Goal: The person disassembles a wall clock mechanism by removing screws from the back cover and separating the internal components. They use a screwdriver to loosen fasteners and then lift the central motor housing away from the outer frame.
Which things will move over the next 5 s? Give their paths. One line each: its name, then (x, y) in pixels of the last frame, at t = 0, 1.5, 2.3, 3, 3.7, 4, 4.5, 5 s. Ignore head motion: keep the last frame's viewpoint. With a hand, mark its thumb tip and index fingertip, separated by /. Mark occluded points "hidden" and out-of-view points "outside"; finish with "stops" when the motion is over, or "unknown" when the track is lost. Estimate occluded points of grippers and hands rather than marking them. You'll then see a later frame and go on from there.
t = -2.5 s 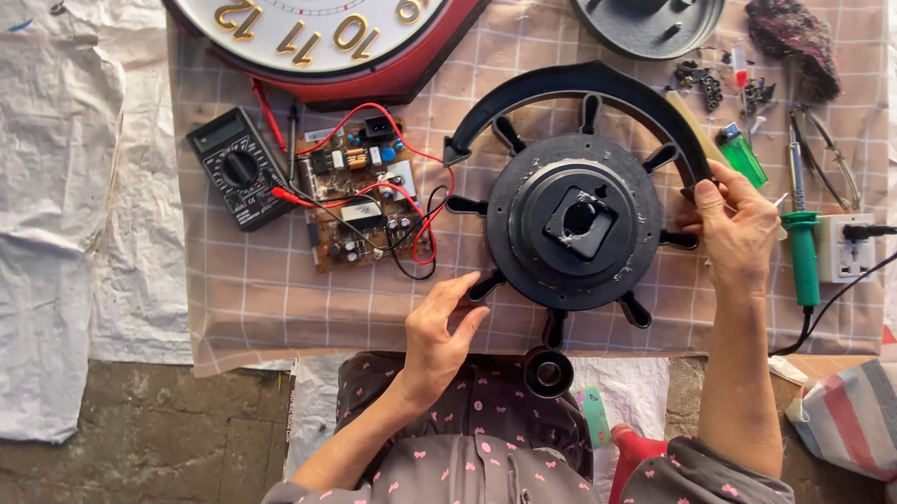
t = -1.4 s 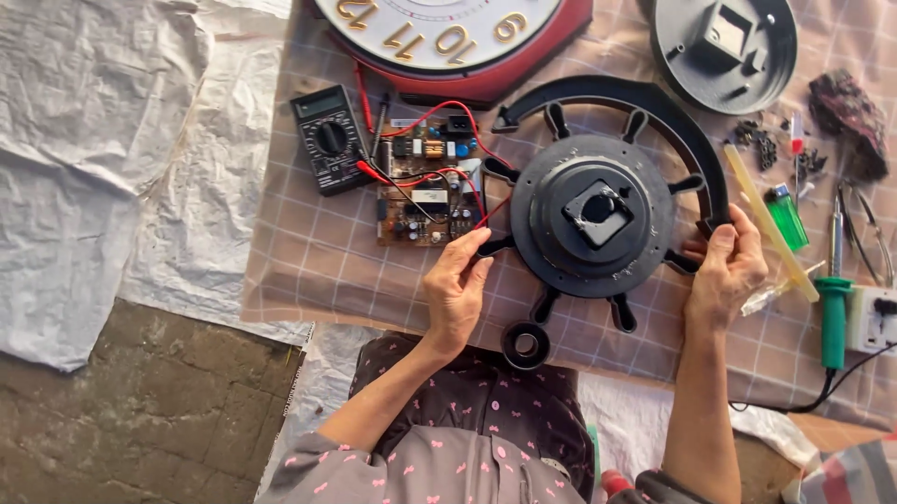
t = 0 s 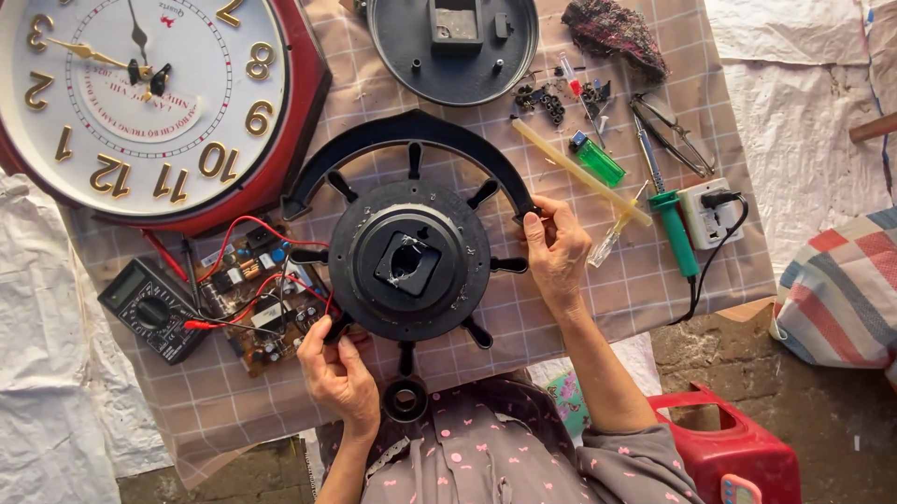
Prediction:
green lighter: (597, 160) (597, 160) (621, 163) (631, 223) hidden hidden hidden (631, 244)
clump of small black parts: (538, 104) (538, 104) (538, 104) (538, 104) (536, 99) (582, 127) (579, 124) (576, 121)
right hand: (530, 213)/(531, 200) (583, 185)/(582, 182) (624, 183)/(643, 175) (596, 246)/(624, 231) (549, 114)/(562, 101) (589, 131)/(588, 125) (561, 94)/(553, 91) (609, 107)/(593, 107)

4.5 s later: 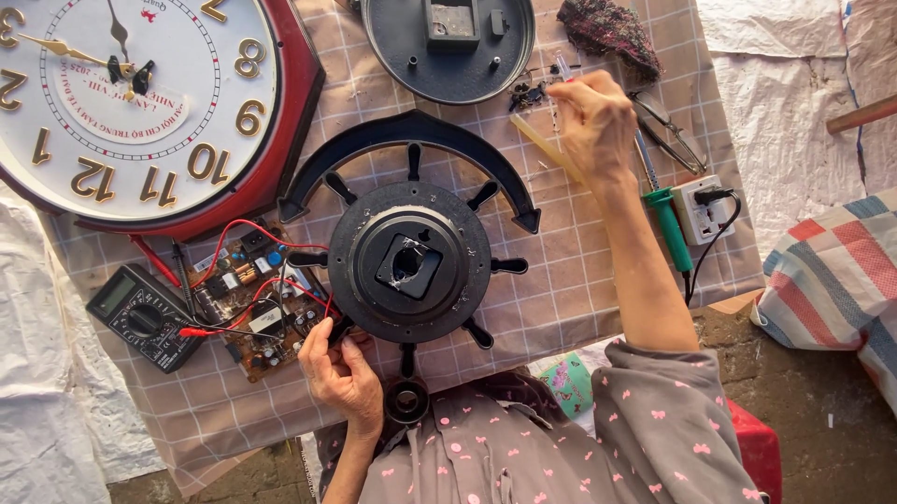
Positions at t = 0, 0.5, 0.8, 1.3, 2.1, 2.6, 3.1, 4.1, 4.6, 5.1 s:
clump of small black parts: (577, 125) (574, 122) (564, 125) (564, 124) (575, 118) (575, 118) (597, 148) (588, 155) stops
small clear and red screwdriver: (570, 82) (570, 82) (570, 82) (570, 82) (570, 82) (570, 82) (558, 124) stops
right hand: (559, 94)/(552, 91) (607, 108)/(591, 108) (565, 111)/(563, 109) (573, 129)/(574, 122) (550, 182)/(553, 182) (609, 146)/(613, 141) (582, 149)/(588, 143) (635, 84)/(621, 72) (602, 46)/(610, 25) (512, 95)/(505, 81)

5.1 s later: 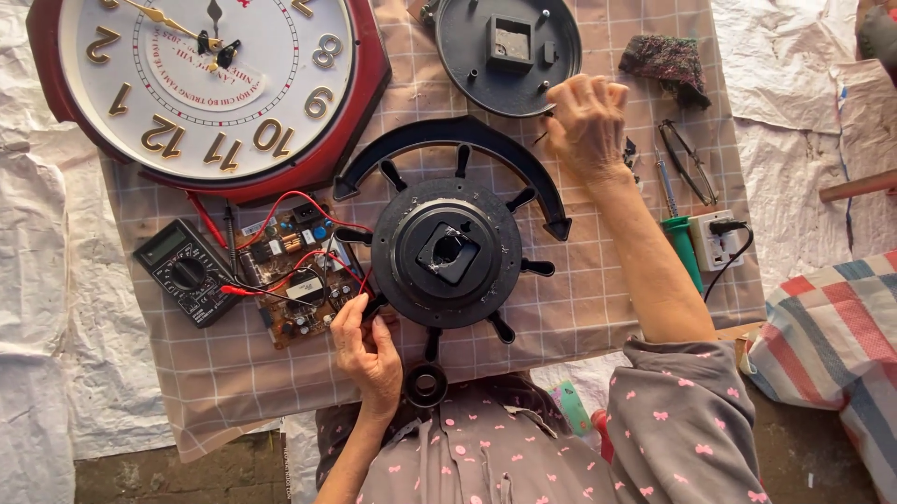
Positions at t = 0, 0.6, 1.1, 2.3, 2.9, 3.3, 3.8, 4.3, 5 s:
round black back cover: (509, 45) (507, 45) (532, 46) (419, 310) (424, 308) (425, 305) (417, 307) (418, 309) (409, 303)
clear and yellow screwdriver: (634, 271) (634, 271) (634, 271) (636, 267) (665, 283) (624, 351) (569, 334) (557, 329) (556, 319)
small silver screw: hidden hidden hidden (488, 330) (489, 328) (494, 323) (486, 319) (482, 318) (474, 309)
small silver screw: hidden hidden hidden (446, 249) (447, 247) (444, 240) (434, 240) (436, 244) (426, 236)
left hand: (372, 317)/(365, 299) (371, 319)/(364, 300) (372, 320)/(362, 300) (339, 319)/(362, 301) (336, 329)/(354, 306) (334, 328)/(354, 305) (330, 350)/(343, 315) (342, 363)/(336, 321) (338, 363)/(325, 326)
right hand: (556, 112)/(554, 98) (576, 80)/(575, 95) (598, 90)/(594, 103) (659, 259)/(656, 268) (684, 292)/(690, 289) (651, 380)/(655, 353) (580, 368)/(593, 341) (563, 355)/(568, 335) (574, 338)/(575, 325)

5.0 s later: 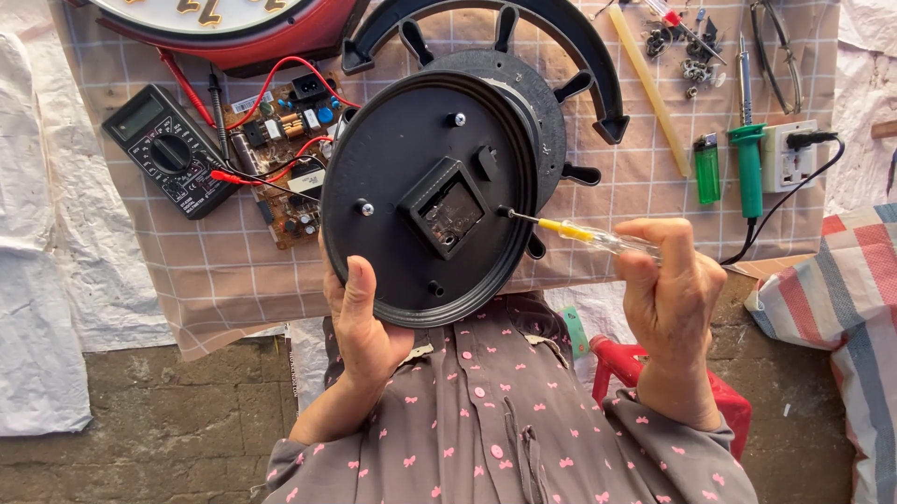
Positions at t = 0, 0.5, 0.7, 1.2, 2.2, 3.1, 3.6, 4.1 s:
round black back cover: (433, 202) (434, 202) (437, 202) (436, 202) (449, 206) (455, 211) stops
clear and yellow screwdriver: (591, 237) (584, 232) (591, 231) (594, 228) (573, 239) (557, 242) (548, 245) (566, 253)
small silver screw: (510, 213) (512, 214) (514, 216) (514, 215) (531, 222) (529, 225) (528, 223) (537, 227)
small silver screw: (460, 119) (461, 120) (465, 120) (464, 120) (476, 125) (483, 131) (481, 131) (490, 131)
left hand: (351, 264)/(335, 222) (355, 267)/(333, 224) (359, 265)/(335, 222) (355, 259)/(338, 219) (360, 258)/(354, 221) (369, 258)/(357, 221) (369, 257)/(357, 220) (375, 262)/(354, 224)
right hand: (631, 250)/(628, 237) (623, 246)/(619, 230) (613, 242)/(616, 218) (617, 232)/(639, 216) (537, 233)/(553, 218) (524, 223)/(535, 218) (529, 223)/(529, 223) (536, 229)/(540, 230)

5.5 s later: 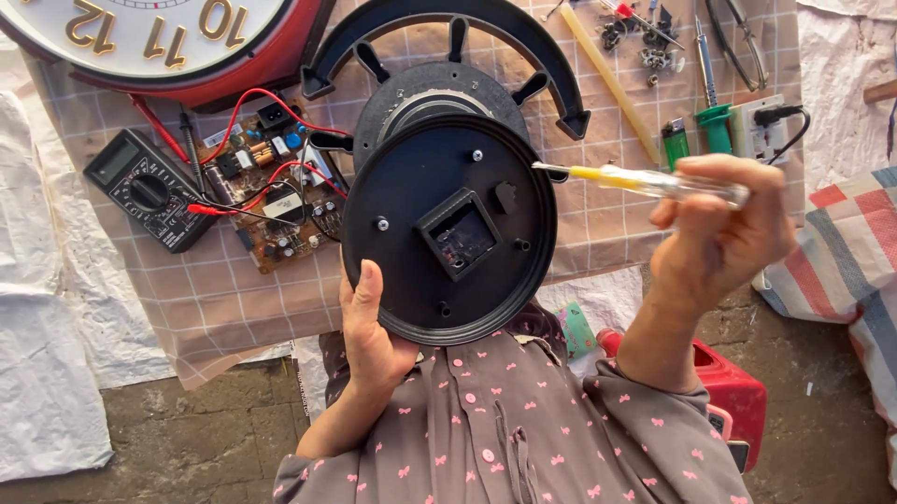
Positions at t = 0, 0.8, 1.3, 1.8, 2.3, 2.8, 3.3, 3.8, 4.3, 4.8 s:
clear and yellow screwdriver: (639, 181) (561, 167) (538, 152) (545, 148) (551, 151) (549, 154) (553, 157) (563, 162) (558, 166) (508, 215)
small silver screw: (476, 155) (471, 161) (456, 158) (460, 156) (465, 160) (466, 165) (467, 169) (472, 176) (469, 173) (490, 171)
left hand: (367, 265)/(362, 229) (377, 268)/(365, 223) (370, 264)/(354, 215) (373, 263)/(360, 214) (377, 264)/(360, 217) (383, 264)/(361, 215) (383, 267)/(361, 217) (382, 272)/(369, 219) stops
right hand: (710, 210)/(695, 172) (598, 179)/(598, 158) (548, 185)/(571, 130) (563, 147)/(591, 132) (573, 148)/(595, 127) (568, 147)/(595, 122) (577, 149)/(601, 122) (578, 154)/(627, 115) (598, 171)/(602, 134) (486, 174)/(497, 149)

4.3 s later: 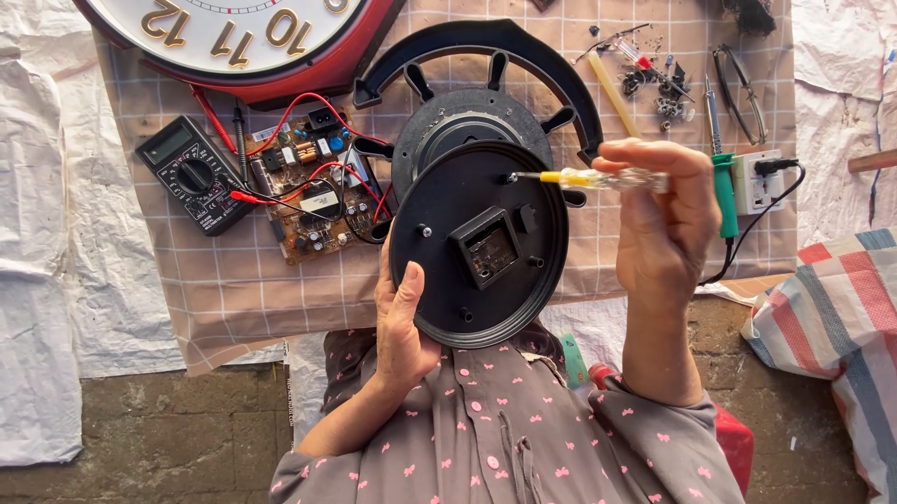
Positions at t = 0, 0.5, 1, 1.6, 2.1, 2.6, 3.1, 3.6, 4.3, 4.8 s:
round black back cover: (481, 245) (484, 250) (494, 250) (494, 247) (507, 250) (500, 254) (500, 256) (494, 248) stops
clear and yellow screwdriver: (593, 178) (536, 224) (542, 229) (617, 236) (708, 245) (539, 238) (528, 244) (519, 243) (518, 242) (517, 236)
small silver screw: (513, 176) (521, 184) (532, 189) (630, 179) (624, 172) stops
left hand: (413, 268)/(397, 223) (419, 268)/(405, 223) (436, 263)/(423, 216) (427, 262)/(415, 219) (442, 262)/(434, 219) (438, 267)/(433, 225) (440, 265)/(433, 222) (440, 266)/(425, 219) stops
right hand: (630, 183)/(634, 153) (518, 185)/(531, 163) (536, 190)/(534, 189) (627, 176)/(635, 177) (794, 197)/(806, 168) (627, 240)/(613, 216) (597, 258)/(584, 231) (557, 266)/(553, 213) (546, 260)/(551, 223) (549, 242)/(569, 216)

